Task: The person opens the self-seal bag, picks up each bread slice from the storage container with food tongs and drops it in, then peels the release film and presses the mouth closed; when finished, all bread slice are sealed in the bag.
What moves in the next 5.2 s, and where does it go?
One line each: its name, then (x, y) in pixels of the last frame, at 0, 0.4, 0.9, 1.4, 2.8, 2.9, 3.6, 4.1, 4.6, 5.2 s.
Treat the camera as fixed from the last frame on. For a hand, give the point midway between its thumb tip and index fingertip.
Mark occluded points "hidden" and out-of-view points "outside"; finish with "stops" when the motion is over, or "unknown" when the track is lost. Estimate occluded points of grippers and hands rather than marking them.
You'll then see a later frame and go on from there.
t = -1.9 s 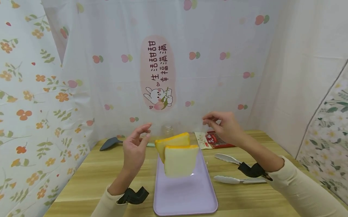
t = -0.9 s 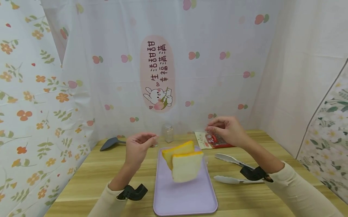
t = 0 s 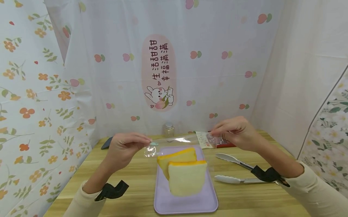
clear self-seal bag with two bread slices: (182, 167) (181, 162) (182, 165) (183, 165) (181, 163) (181, 163) (177, 162) (171, 164) stops
left hand: (150, 145) (151, 144) (151, 143) (153, 140) (152, 140) (155, 141) (160, 131) (170, 128) (173, 134) (171, 136)
right hand: (218, 134) (220, 134) (222, 137) (221, 140) (214, 144) (214, 144) (214, 146) (193, 147) (179, 150) (190, 154)

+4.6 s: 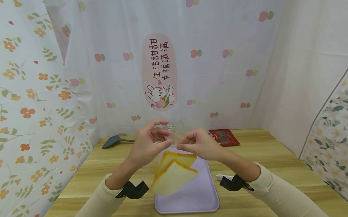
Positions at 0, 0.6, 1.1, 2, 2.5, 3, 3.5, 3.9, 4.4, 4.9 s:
clear self-seal bag with two bread slices: (174, 166) (174, 166) (173, 168) (176, 165) (176, 164) (174, 159) (166, 166) (152, 173) (139, 181) (131, 184)
left hand: (173, 134) (172, 135) (165, 137) (159, 147) (157, 150) (154, 149) (142, 149) (130, 152) (120, 156) (116, 158)
right hand: (180, 150) (190, 154) (202, 156) (215, 150) (205, 144) (200, 142) (191, 142) (178, 148) (166, 155) (158, 160)

